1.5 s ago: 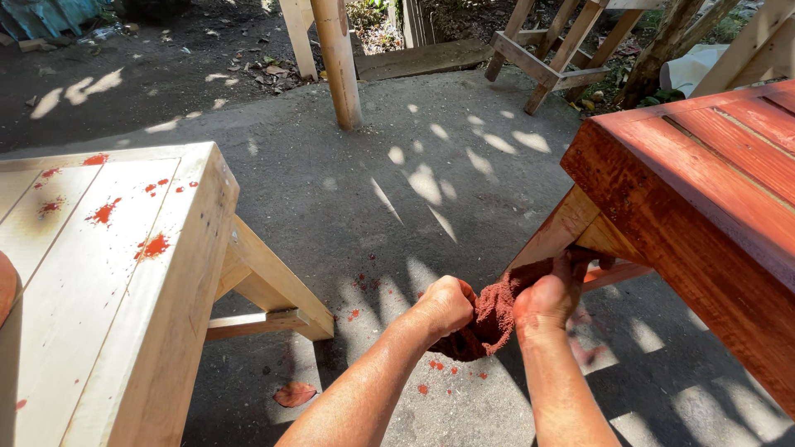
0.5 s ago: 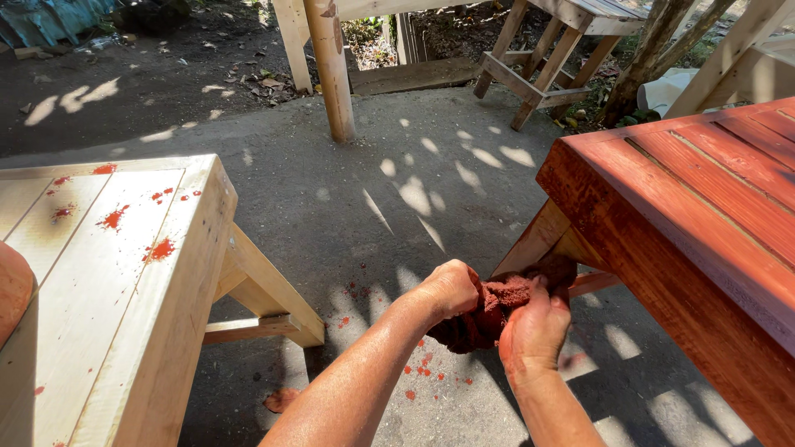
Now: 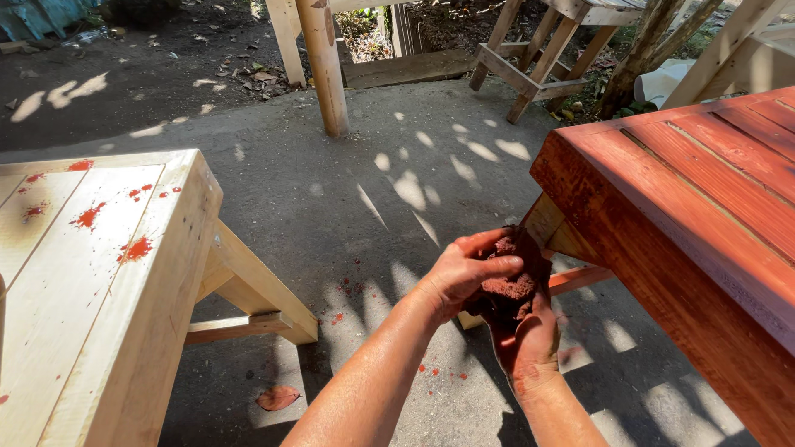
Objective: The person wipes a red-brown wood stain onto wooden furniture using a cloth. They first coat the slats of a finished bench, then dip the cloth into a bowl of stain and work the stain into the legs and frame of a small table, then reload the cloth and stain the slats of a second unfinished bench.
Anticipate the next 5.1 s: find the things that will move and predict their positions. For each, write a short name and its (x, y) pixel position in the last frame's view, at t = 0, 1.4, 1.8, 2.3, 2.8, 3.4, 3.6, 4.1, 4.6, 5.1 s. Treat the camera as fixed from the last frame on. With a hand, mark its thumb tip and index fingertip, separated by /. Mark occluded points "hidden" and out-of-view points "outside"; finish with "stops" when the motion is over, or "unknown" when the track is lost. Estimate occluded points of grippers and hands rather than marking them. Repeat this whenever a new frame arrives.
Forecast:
red-brown stained cloth: (509, 281) (539, 333) (536, 324) (544, 330) (571, 396) (559, 358) (561, 361) (540, 374) (565, 349) (555, 365)
left hand: (519, 267)/(522, 241) (524, 197)/(522, 178) (518, 200)/(496, 187) (522, 205)/(524, 199) (546, 257)/(535, 239) (530, 228)/(524, 214) (544, 233)/(534, 218) (491, 259)/(485, 253) (543, 221)/(535, 211) (550, 254)/(545, 246)
right hand: (539, 284)/(522, 261) (555, 350)/(519, 314) (536, 322)/(505, 290) (553, 322)/(515, 292) (555, 329)/(530, 339) (559, 351)/(523, 334) (561, 359)/(523, 337) (531, 359)/(504, 345) (564, 346)/(531, 326) (548, 360)/(520, 346)

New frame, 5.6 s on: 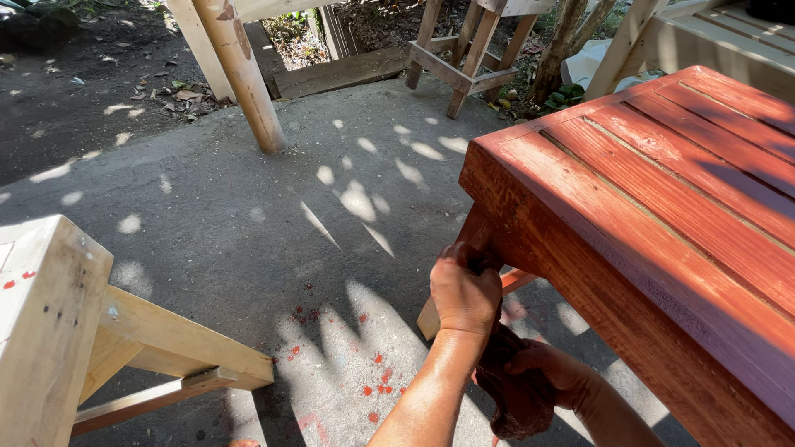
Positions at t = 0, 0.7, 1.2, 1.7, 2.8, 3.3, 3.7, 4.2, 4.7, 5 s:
red-brown stained cloth: (507, 370) (471, 343) (483, 372) (475, 402) (465, 408) (447, 402) (466, 408) (490, 385) (462, 389) (463, 398)
left hand: (486, 266)/(483, 249) (418, 243)/(421, 237) (451, 289)/(418, 258) (436, 329)/(420, 302) (418, 321)/(407, 291) (403, 336)/(388, 317) (426, 334)/(403, 306) (451, 296)/(441, 267) (441, 345)/(454, 352) (441, 371)/(462, 378)
right hand: (506, 363)/(477, 353) (495, 379)/(467, 371) (473, 372)/(457, 374) (466, 399)/(457, 404) (462, 399)/(451, 403) (451, 411)/(435, 414) (458, 395)/(446, 405) (503, 389)/(468, 376) (503, 394)/(464, 365) (463, 376)/(446, 357)

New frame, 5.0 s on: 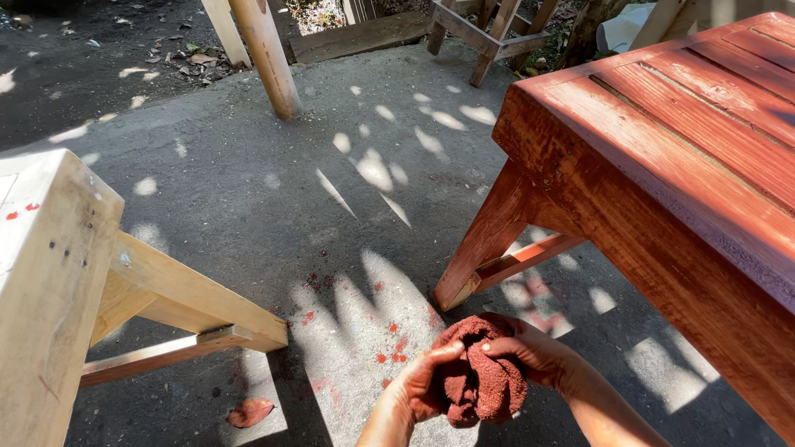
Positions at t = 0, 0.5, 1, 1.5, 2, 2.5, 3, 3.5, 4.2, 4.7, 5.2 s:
red-brown stained cloth: (479, 370) (474, 326) (467, 319) (441, 314) (446, 321) (429, 323) (444, 327) (425, 328) (406, 338) (432, 311) (443, 300)
left hand: (458, 342)/(480, 350) (479, 330)/(476, 313) (434, 332)/(442, 315) (415, 341)/(409, 319) (443, 345)/(440, 316) (431, 355)/(422, 326) (448, 359)/(441, 329) (422, 349)/(417, 330) (424, 358)/(420, 339) (437, 337)/(436, 324) (435, 325)/(436, 317)
right hand: (482, 347)/(463, 329) (480, 328)/(464, 334) (498, 291)/(491, 277) (470, 274)/(467, 263) (477, 286)/(491, 269) (450, 294)/(448, 288) (443, 299)/(442, 287) (445, 312)/(441, 303) (406, 315)/(401, 310) (457, 290)/(440, 281) (467, 276)/(458, 265)

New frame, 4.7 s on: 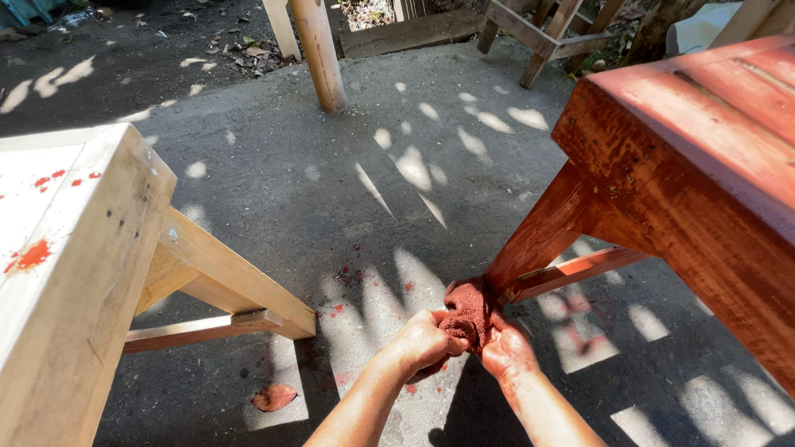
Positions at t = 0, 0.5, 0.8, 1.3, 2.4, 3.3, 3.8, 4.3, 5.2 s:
red-brown stained cloth: (465, 317) (477, 306) (470, 312) (468, 309) (472, 309) (520, 311) (505, 335) (594, 295) (526, 333)
left hand: (468, 344)/(468, 330) (467, 331)/(469, 323) (455, 328)/(458, 321) (481, 323)/(481, 305) (475, 333)/(475, 318) (530, 335)/(524, 312) (500, 348)/(501, 329) (614, 332)/(606, 307) (524, 358)/(515, 327)
right hand: (493, 297)/(475, 286) (504, 284)/(495, 271) (501, 297)/(485, 283) (485, 275)/(482, 273) (492, 278)/(479, 273) (550, 257)/(551, 259) (521, 289)/(518, 283) (611, 221)/(616, 235) (535, 278)/(549, 274)

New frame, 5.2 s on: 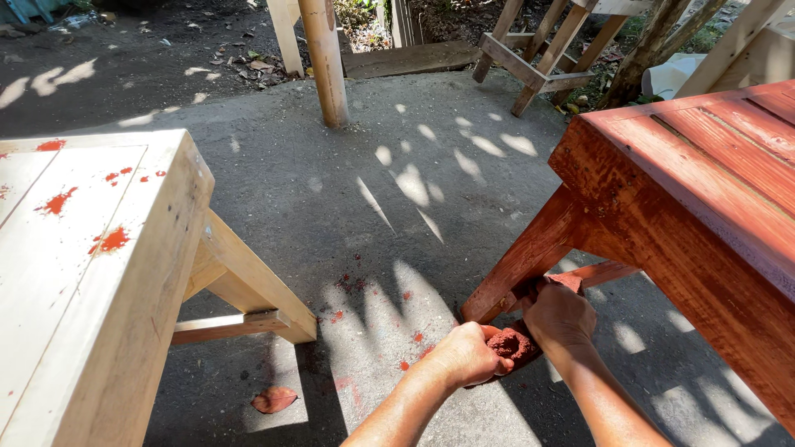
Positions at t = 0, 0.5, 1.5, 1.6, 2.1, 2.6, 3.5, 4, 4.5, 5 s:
red-brown stained cloth: (513, 345) (501, 347) (465, 332) (464, 330) (467, 343) (468, 338) (470, 355) (446, 349) (459, 330) (502, 300)
left hand: (512, 368)/(504, 340) (501, 362)/(497, 340) (466, 367)/(460, 350) (464, 364)/(459, 349) (457, 372)/(458, 358) (465, 374)/(460, 353) (479, 385)/(458, 378) (463, 388)/(458, 372) (460, 340)/(456, 331) (505, 280)/(492, 274)
right hand: (523, 294)/(535, 291) (528, 301)/(529, 291) (487, 292)/(476, 292) (482, 292)/(470, 293) (492, 307)/(481, 301) (495, 296)/(481, 294) (471, 325)/(466, 326) (466, 331)/(464, 336) (477, 312)/(480, 316) (539, 267)/(545, 268)

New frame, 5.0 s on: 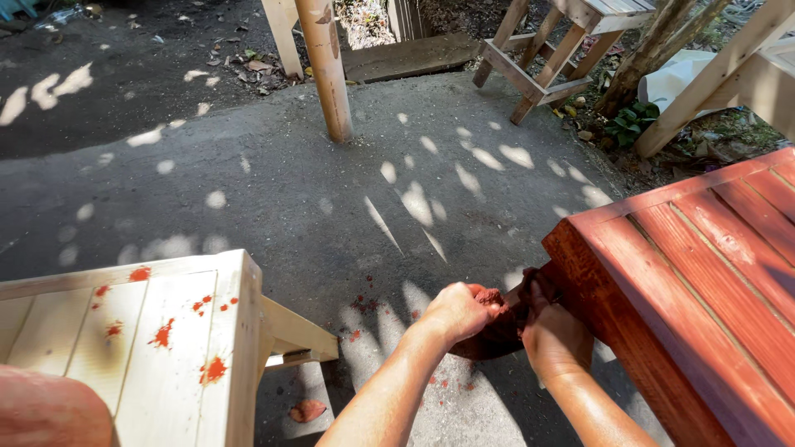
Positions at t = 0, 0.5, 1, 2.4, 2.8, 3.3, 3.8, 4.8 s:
red-brown stained cloth: (499, 323) (482, 351) outside hidden outside outside outside hidden
left hand: (502, 310)/(490, 300) (483, 333)/(480, 315) outside (159, 354)/(150, 375) (207, 396)/(169, 395) outside/(240, 421) outside/(167, 425) (206, 419)/(178, 390)
right hand: (532, 293)/(538, 291) (508, 341)/(499, 343) (439, 398)/(377, 400) outside outside outside outside outside

